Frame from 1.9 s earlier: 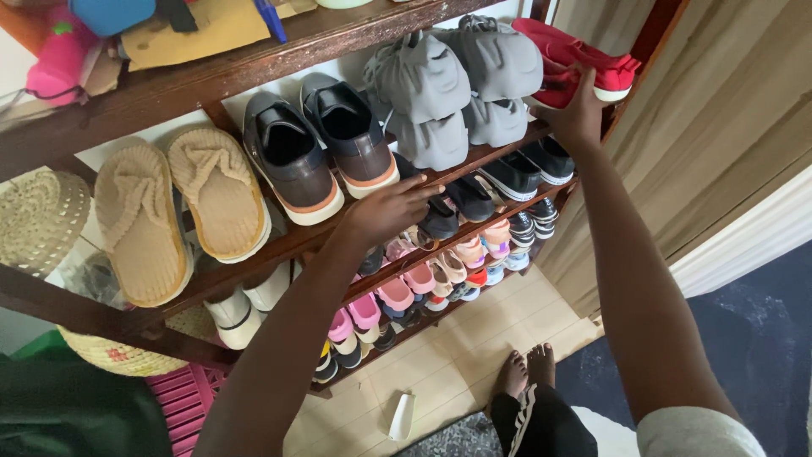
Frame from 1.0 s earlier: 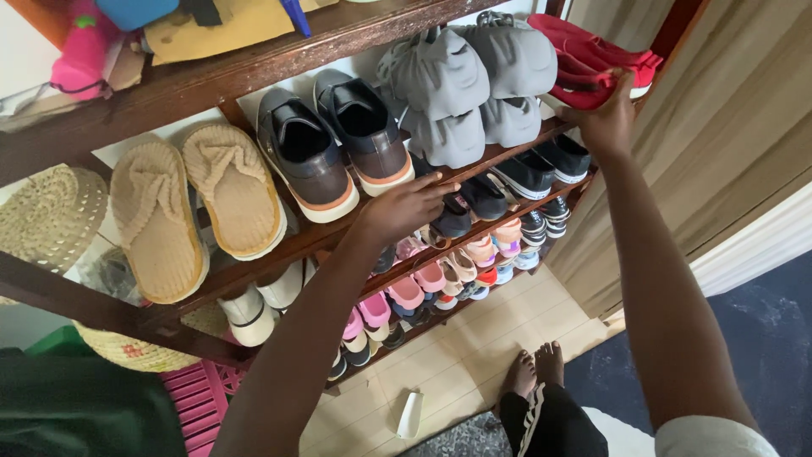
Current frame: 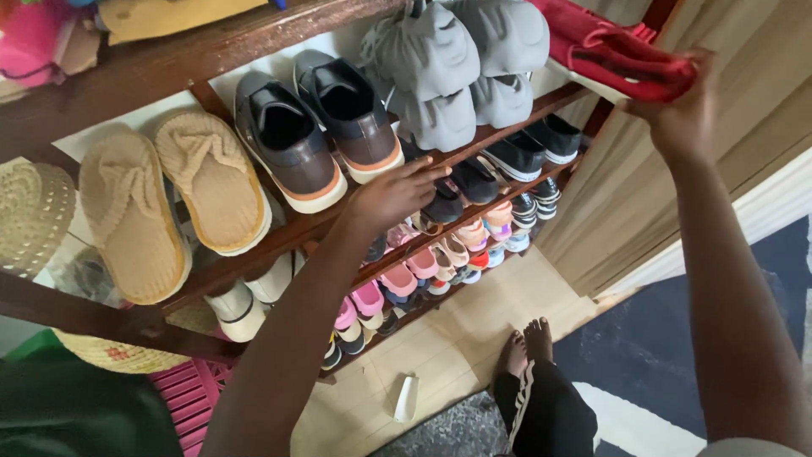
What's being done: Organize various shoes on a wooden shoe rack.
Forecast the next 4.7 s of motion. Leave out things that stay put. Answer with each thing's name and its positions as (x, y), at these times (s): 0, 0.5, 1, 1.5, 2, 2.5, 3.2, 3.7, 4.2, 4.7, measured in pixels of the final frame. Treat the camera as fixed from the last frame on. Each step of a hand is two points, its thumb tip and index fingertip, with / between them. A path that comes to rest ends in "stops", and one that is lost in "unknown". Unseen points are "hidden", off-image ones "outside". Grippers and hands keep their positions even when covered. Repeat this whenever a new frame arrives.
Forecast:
red canvas shoe: (609, 56) (585, 161) (512, 203) (437, 167) (430, 174) (442, 180) stops
red canvas shoe: (638, 32) (638, 32) (638, 32) (638, 32) (638, 32) (638, 32) (582, 24) (608, 32) (617, 57) (579, 178)
left hand: (413, 198)/(420, 192) (403, 196)/(401, 194) (415, 185)/(451, 156) (401, 189)/(431, 142) (400, 190)/(433, 146) (396, 181)/(438, 145) (407, 174)/(438, 143) stops
right hand: (623, 104)/(672, 63) (606, 231)/(625, 199) (544, 244)/(561, 218) (435, 188)/(463, 166) (433, 204)/(464, 163) (595, 104)/(642, 76) (581, 59)/(611, 30) (568, 76)/(606, 41) (578, 127)/(614, 111) (556, 230)/(587, 213)

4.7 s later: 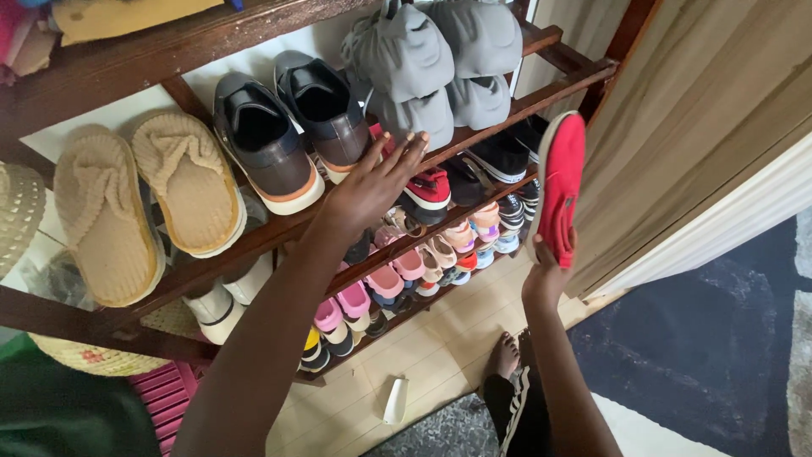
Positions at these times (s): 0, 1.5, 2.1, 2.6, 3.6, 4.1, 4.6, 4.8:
red canvas shoe: (558, 187) (458, 172) (471, 178) stops
black sneaker with white sole: (499, 157) (499, 157) (501, 159) (503, 160) (653, 169) (572, 58) (544, 45) (534, 45)
right hand: (542, 238)/(573, 221) (450, 190)/(467, 153) (506, 181)/(515, 154) (509, 184)/(528, 159) (702, 235)/(725, 225) (578, 108)/(623, 80) (537, 84)/(569, 44) (534, 80)/(559, 39)

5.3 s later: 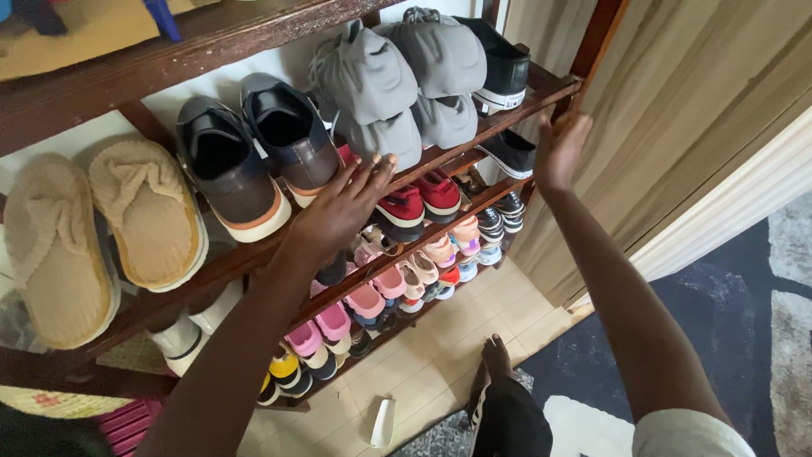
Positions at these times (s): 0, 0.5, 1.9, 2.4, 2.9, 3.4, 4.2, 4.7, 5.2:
black sneaker with white sole: (510, 154) (506, 159) (609, 180) (599, 75) (540, 48) (528, 47) (524, 46) (527, 50) (535, 55)
left hand: (351, 209)/(387, 168) (360, 215)/(390, 174) (352, 218)/(387, 174) (352, 212)/(388, 172) (361, 205)/(392, 170) (356, 204)/(392, 169) (352, 211)/(388, 171) (357, 209)/(391, 174) (347, 231)/(402, 188)
right hand: (542, 119)/(562, 117) (507, 174)/(520, 154) (685, 206)/(693, 207) (647, 123)/(660, 123) (566, 58)/(581, 55) (561, 62)/(570, 54) (565, 67)/(570, 60) (556, 72)/(566, 62) (475, 83)/(459, 74)

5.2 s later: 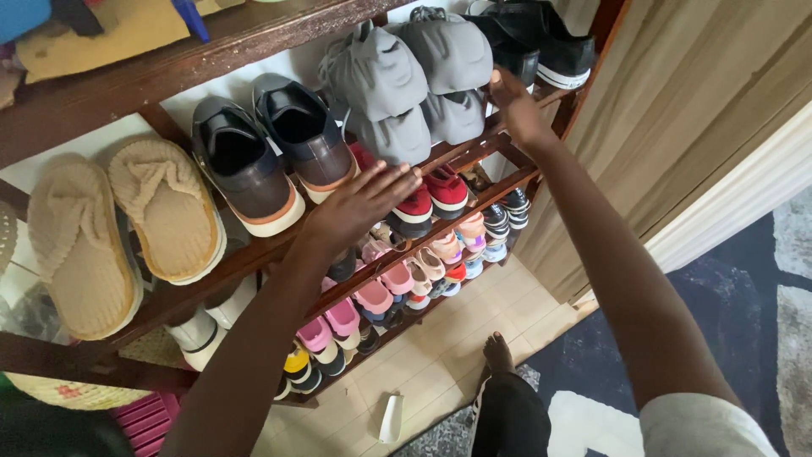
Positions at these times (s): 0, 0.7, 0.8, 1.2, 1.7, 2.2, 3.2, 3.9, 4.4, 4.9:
black sneaker with white sole: (554, 44) (554, 44) (554, 44) (554, 44) (554, 44) (554, 44) (554, 44) (550, 34) (536, 28) (541, 25)
gray chunky sneaker: (449, 51) (449, 51) (451, 52) (453, 55) (457, 53) (452, 54) (472, 56) stops
gray chunky sneaker: (455, 116) (453, 118) (452, 119) (453, 123) (454, 118) (447, 118) (473, 122) stops
left hand: (361, 223)/(417, 180) (383, 211)/(419, 186) (383, 211)/(420, 187) (368, 224)/(422, 189) (374, 225)/(425, 186) (377, 192)/(394, 149) stops
right hand: (492, 73)/(476, 65) (462, 104)/(454, 95) (464, 103)/(458, 95) (469, 110)/(458, 92) (472, 101)/(468, 96) (461, 105)/(464, 89) (516, 81)/(557, 30) (576, 57)/(605, 43) (579, 57)/(590, 26) (528, 66)/(516, 46)

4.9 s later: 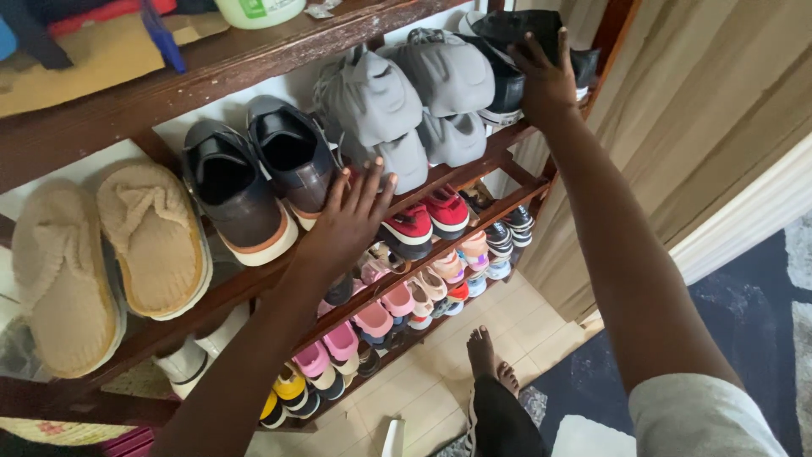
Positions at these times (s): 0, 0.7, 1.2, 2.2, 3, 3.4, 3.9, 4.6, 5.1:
black sneaker with white sole: (502, 86) (502, 86) (502, 86) (497, 85) (490, 98) (481, 109) (499, 92) (504, 110) (504, 110)
black sneaker with white sole: (533, 44) (532, 43) (544, 54) (564, 68) (542, 101) (550, 87) (565, 72) (557, 87) (557, 87)
beige fuzzy slipper: (69, 279) (69, 279) (69, 279) (69, 279) (69, 279) (69, 279) (69, 279) (69, 279) (50, 348)
beige fuzzy slipper: (154, 241) (154, 241) (154, 241) (154, 241) (154, 241) (154, 241) (154, 241) (154, 241) (179, 295)
left hand: (368, 215)/(388, 174) (367, 216)/(386, 173) (404, 241)/(393, 192) (526, 125)/(522, 83) (527, 111)/(525, 101) (521, 122)/(520, 104) (536, 137)/(532, 76) (258, 300)/(171, 306) (152, 344)/(68, 331)
right hand: (522, 83)/(509, 63) (515, 92)/(500, 61) (503, 93)/(498, 71) (488, 66)/(484, 51) (486, 90)/(485, 81) (490, 77)/(489, 72) (483, 72)/(482, 74) (258, 296)/(226, 280) (208, 303)/(208, 254)

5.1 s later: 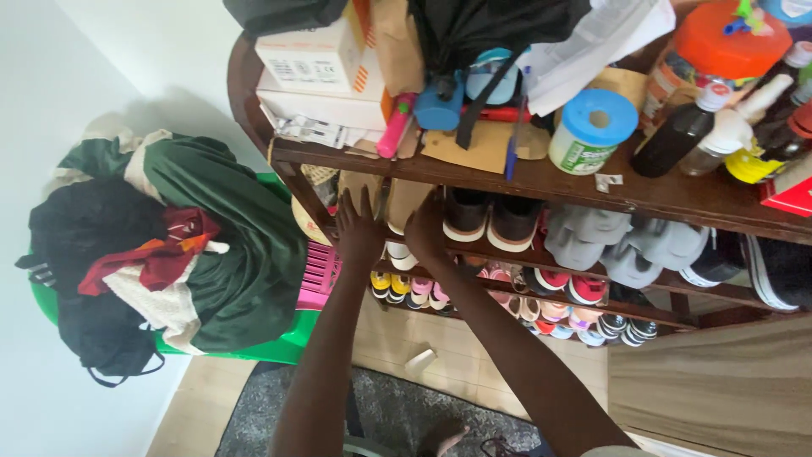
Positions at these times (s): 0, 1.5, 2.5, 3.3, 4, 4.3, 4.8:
gray chunky sneaker: (587, 226) (587, 226) (587, 226) (595, 248) (586, 238) (583, 236) (568, 238)
gray chunky sneaker: (574, 250) (574, 250) (574, 250) (585, 272) (580, 257) (577, 255) (560, 260)
gray chunky sneaker: (666, 242) (666, 242) (666, 242) (673, 267) (673, 259) (666, 255) (673, 262)
gray chunky sneaker: (633, 265) (633, 265) (633, 265) (636, 287) (633, 273) (627, 268) (633, 283)
dark leather shoe with orange-white sole: (513, 223) (513, 226) (500, 232) (503, 239) stops
beige fuzzy slipper: (409, 203) (399, 219) stops
left hand: (383, 220)/(361, 186) (476, 240)/(451, 194) (472, 247)/(454, 212) (598, 291)/(563, 245) (596, 267)/(555, 228) (594, 264)/(553, 227) (569, 281)/(573, 266)
right hand: (413, 214)/(434, 188) (495, 228)/(531, 218) (490, 244)/(527, 211) (617, 279)/(666, 287) (612, 267)/(646, 245) (606, 263)/(645, 243) (629, 297)/(654, 272)

